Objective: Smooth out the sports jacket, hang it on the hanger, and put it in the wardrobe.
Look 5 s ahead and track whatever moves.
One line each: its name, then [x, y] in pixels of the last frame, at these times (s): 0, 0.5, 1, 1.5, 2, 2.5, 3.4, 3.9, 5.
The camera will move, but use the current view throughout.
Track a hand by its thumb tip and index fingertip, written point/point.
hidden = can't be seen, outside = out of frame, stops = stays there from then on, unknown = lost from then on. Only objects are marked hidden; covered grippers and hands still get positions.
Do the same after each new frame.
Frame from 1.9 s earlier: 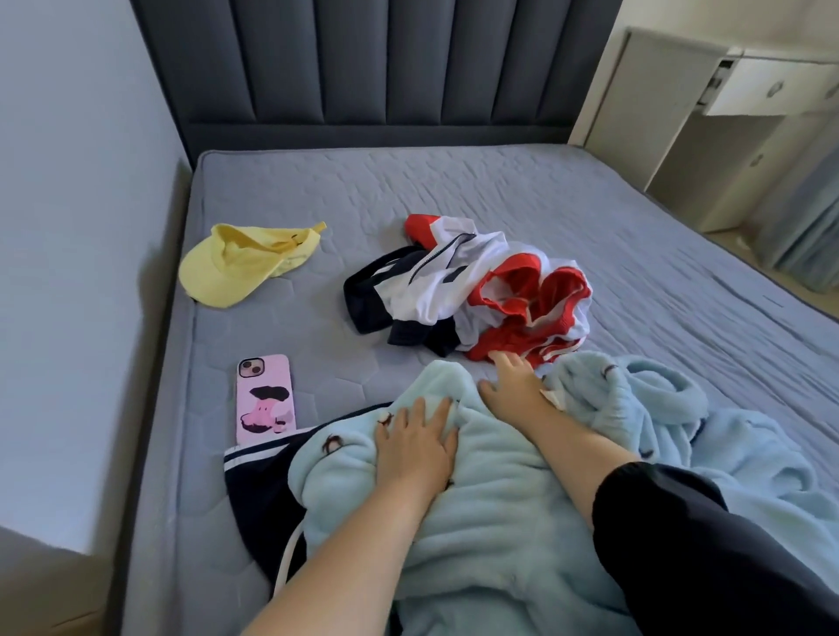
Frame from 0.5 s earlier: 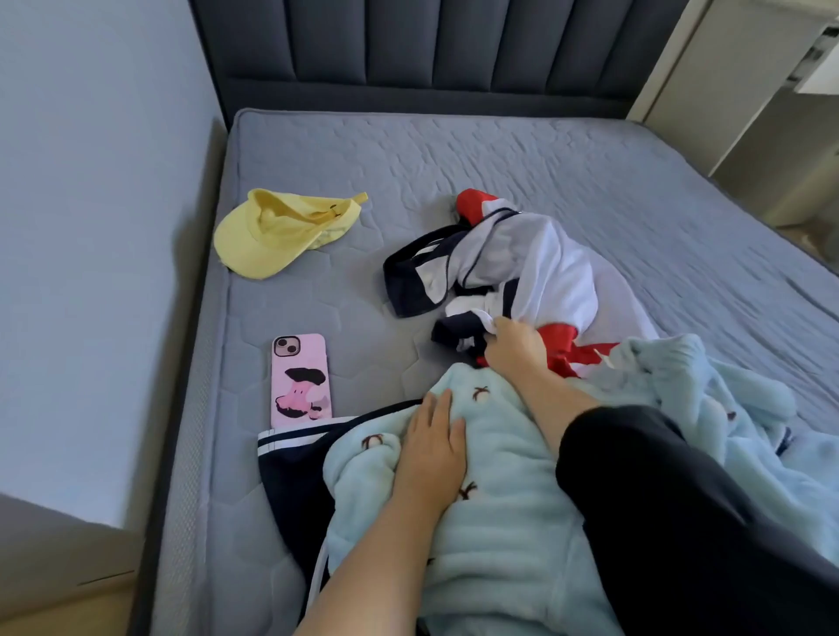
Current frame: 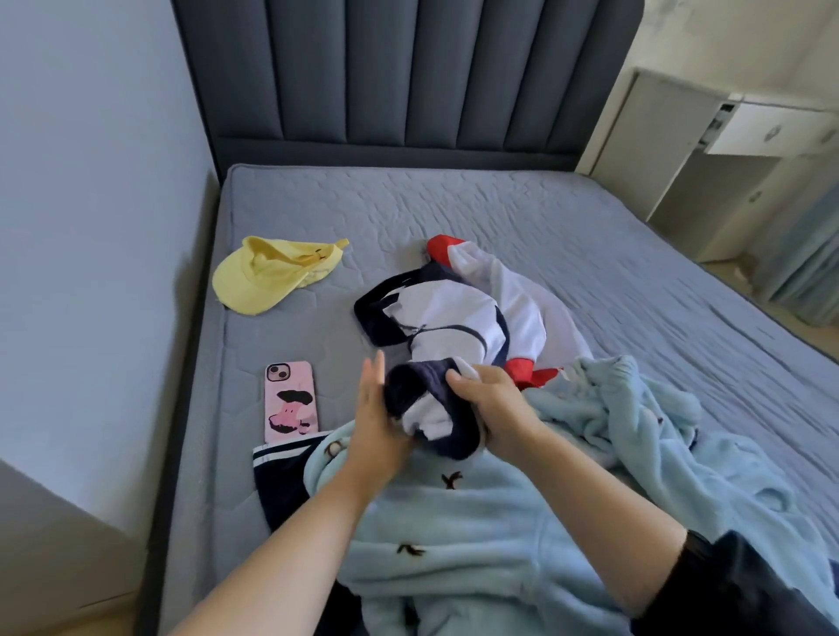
navy and white sports jacket: [439, 341] [373, 446] [318, 570] outside [113, 630] [169, 547] [253, 635] outside outside
light blue fleece garment: [564, 505] [564, 505] [564, 505] [564, 505] [545, 479] [613, 420] [666, 456] stops
dark navy garment with white stripes: [282, 479] [282, 479] [282, 479] [282, 479] outside [460, 462] [503, 567] stops
left hand: [416, 420]/[382, 359] [323, 473]/[336, 484] [312, 542]/[300, 452] [158, 605]/[165, 556] [70, 609]/[72, 561] [228, 512]/[235, 476] outside outside outside
right hand: [443, 377]/[436, 389] [430, 463]/[413, 419] [400, 557]/[430, 576] [406, 608]/[405, 599] [322, 610]/[289, 548] [500, 483]/[504, 441] [324, 598]/[334, 592] [523, 529]/[535, 516] [537, 589]/[575, 562]

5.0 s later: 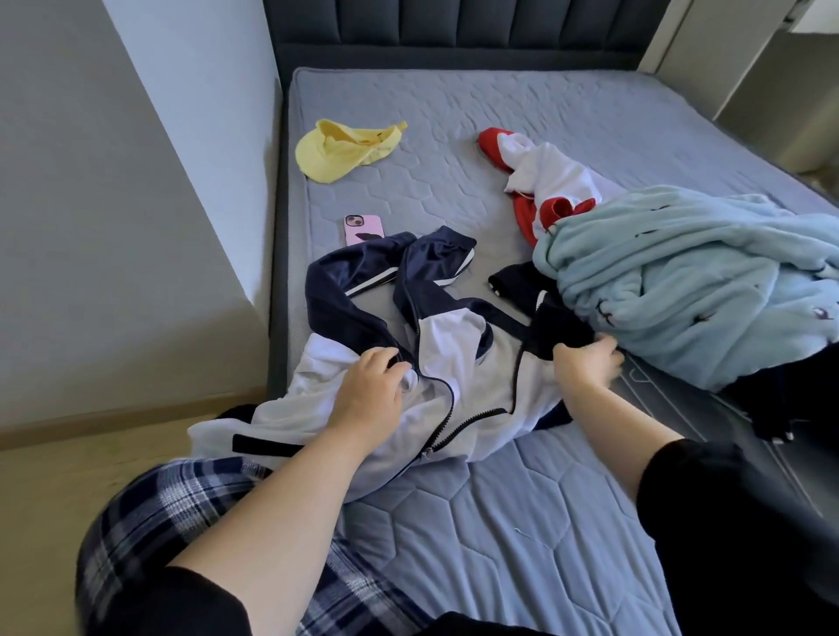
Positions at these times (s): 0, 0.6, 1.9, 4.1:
navy and white sports jacket: [426, 387] [425, 387] outside [552, 187]
left hand: [393, 384]/[402, 362] [412, 358]/[425, 354] unknown
right hand: [564, 353]/[597, 340] [471, 358]/[451, 349] unknown

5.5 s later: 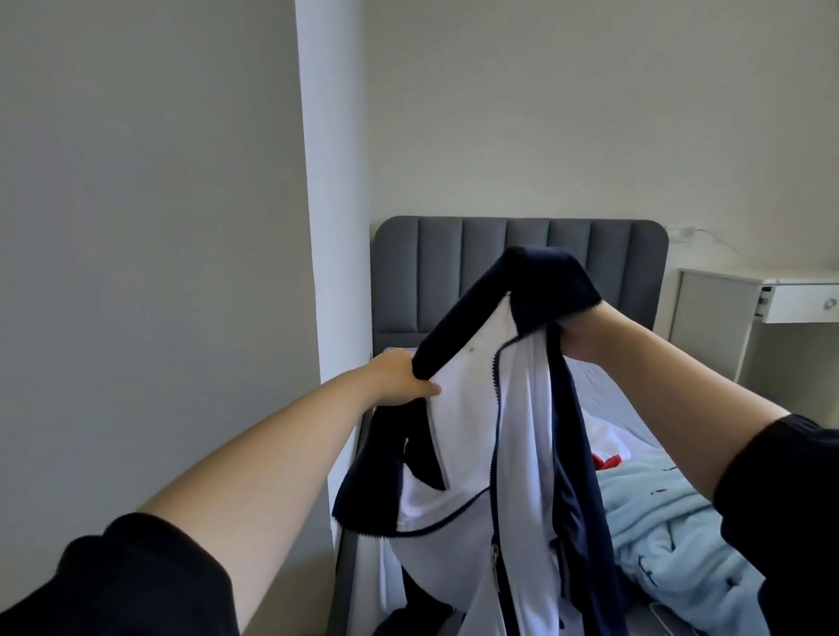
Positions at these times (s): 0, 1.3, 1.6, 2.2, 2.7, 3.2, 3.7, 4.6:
navy and white sports jacket: [492, 466] [460, 429] [452, 432] [490, 358] [483, 547] [468, 527] [462, 562] [463, 572]
left hand: [440, 387]/[434, 382] [422, 311]/[432, 274] [359, 267]/[350, 282] [399, 51]/[394, 92] [408, 409]/[412, 412] [447, 436]/[426, 400] [419, 519]/[408, 494] [412, 560]/[407, 518]
right hand: [539, 305]/[526, 304] [497, 265]/[532, 259] [563, 255]/[565, 249] [661, 35]/[683, 81] [543, 392]/[552, 404] [476, 420]/[488, 395] [449, 492]/[445, 493] [435, 522]/[441, 501]

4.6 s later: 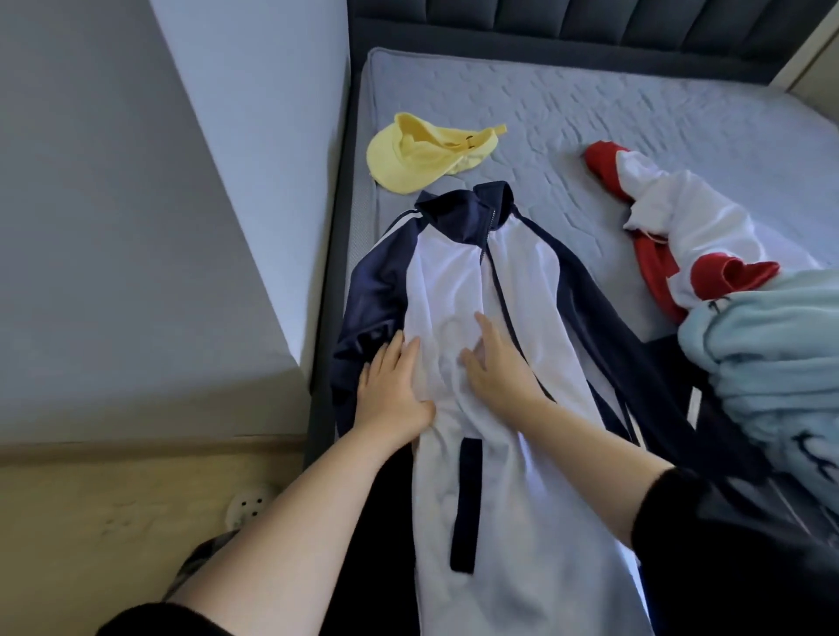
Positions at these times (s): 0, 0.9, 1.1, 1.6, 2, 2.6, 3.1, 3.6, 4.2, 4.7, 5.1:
navy and white sports jacket: [505, 420] [488, 409] [488, 409] [497, 400] [487, 401] [488, 393] [512, 382] [522, 398] [507, 458] [509, 446] [506, 449]
left hand: [426, 397]/[419, 336] [351, 411]/[353, 405] [269, 395]/[284, 383] [373, 393]/[378, 412] [366, 407]/[363, 401] outside/[612, 594] [444, 608]/[486, 582] outside/[504, 602] outside outside/[561, 579] outside/[628, 605]
right hand: [466, 350]/[476, 315] [522, 339]/[529, 338] [502, 309]/[515, 336] [512, 308]/[516, 319] [502, 331]/[513, 310] outside/[634, 563] outside outside outside outside/[678, 598] outside

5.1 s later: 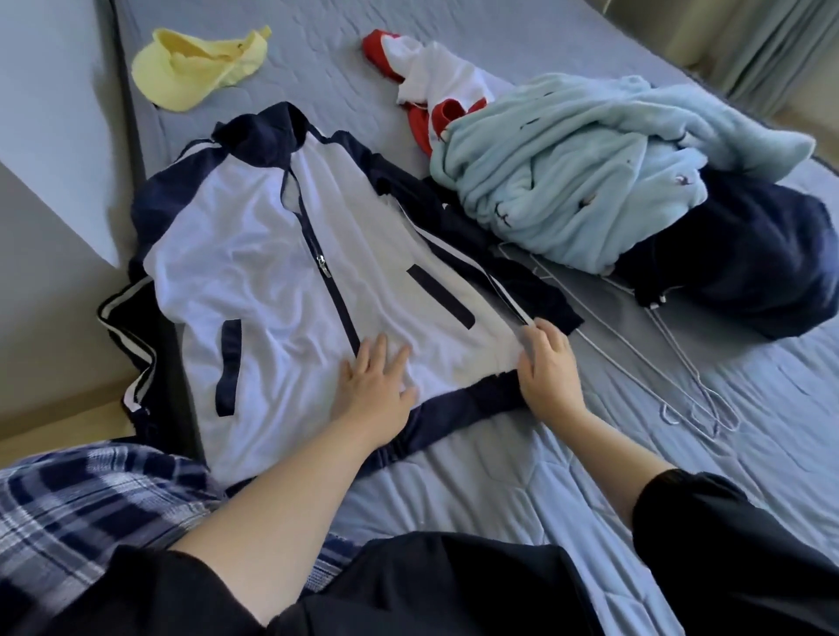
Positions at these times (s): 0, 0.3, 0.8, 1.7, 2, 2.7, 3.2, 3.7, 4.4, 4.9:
navy and white sports jacket: [334, 295] [337, 298] [337, 298] [337, 298] [337, 298] [337, 298] [341, 276] [320, 286] [340, 342] [352, 335]
white wire hanger: [623, 348] [624, 345] [608, 343] [449, 339] [412, 301] [327, 195] [287, 167] [286, 178] [311, 278] [374, 258]
left hand: [411, 380]/[405, 340] [414, 402]/[415, 357] [408, 400]/[413, 359] [320, 330]/[332, 333] [264, 317]/[298, 317] [186, 225]/[200, 218] [188, 237]/[206, 231] [163, 153]/[192, 173] [283, 244]/[278, 241] [234, 295]/[270, 285]
right hand: [526, 353]/[526, 331] [597, 342]/[612, 334] [579, 327]/[575, 355] [470, 322]/[474, 330] [424, 258]/[426, 276] [315, 146]/[326, 163] [260, 136]/[273, 140] [246, 166]/[259, 157] [266, 257]/[289, 266] [332, 232]/[368, 251]

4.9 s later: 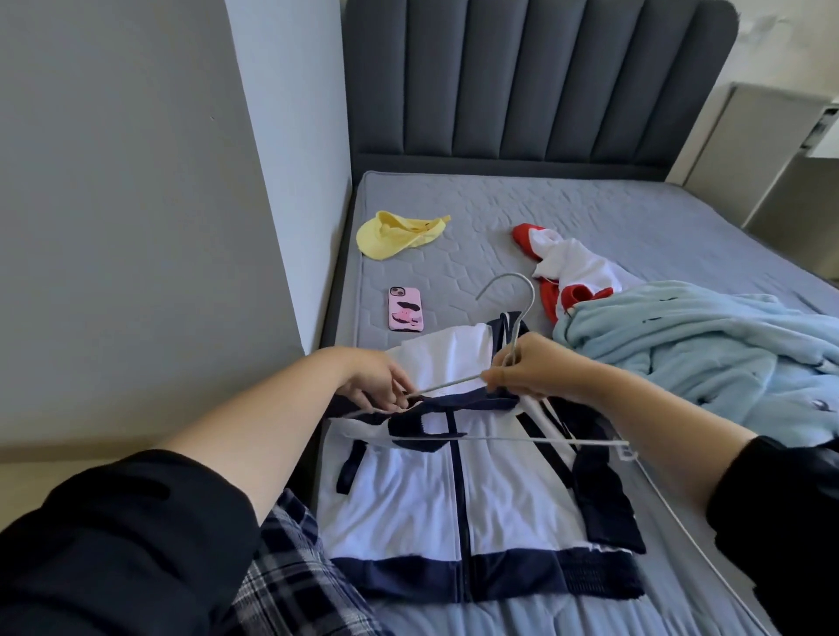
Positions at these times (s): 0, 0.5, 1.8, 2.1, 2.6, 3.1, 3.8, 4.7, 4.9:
navy and white sports jacket: [459, 459] [460, 462] [457, 459] [450, 449] [440, 444] [446, 445] [437, 434] [447, 431] [450, 428]
white wire hanger: [498, 400] [545, 386] [506, 368] [485, 350] [469, 327] [459, 314] [415, 276] [400, 302] [387, 282]
left hand: [388, 400]/[413, 398] [442, 442]/[422, 419] [350, 327]/[360, 346] [403, 296]/[409, 324] [448, 353]/[447, 364] [421, 286]/[406, 267] [389, 268]/[382, 285] [367, 303]/[360, 322] [353, 274]/[357, 287]
right hand: [475, 375]/[497, 395] [542, 345]/[549, 368] [516, 333]/[528, 358] [483, 304]/[491, 334] [465, 283]/[473, 308] [456, 258]/[482, 292] [486, 342]/[515, 305] [399, 254]/[395, 265] [446, 233]/[448, 250]

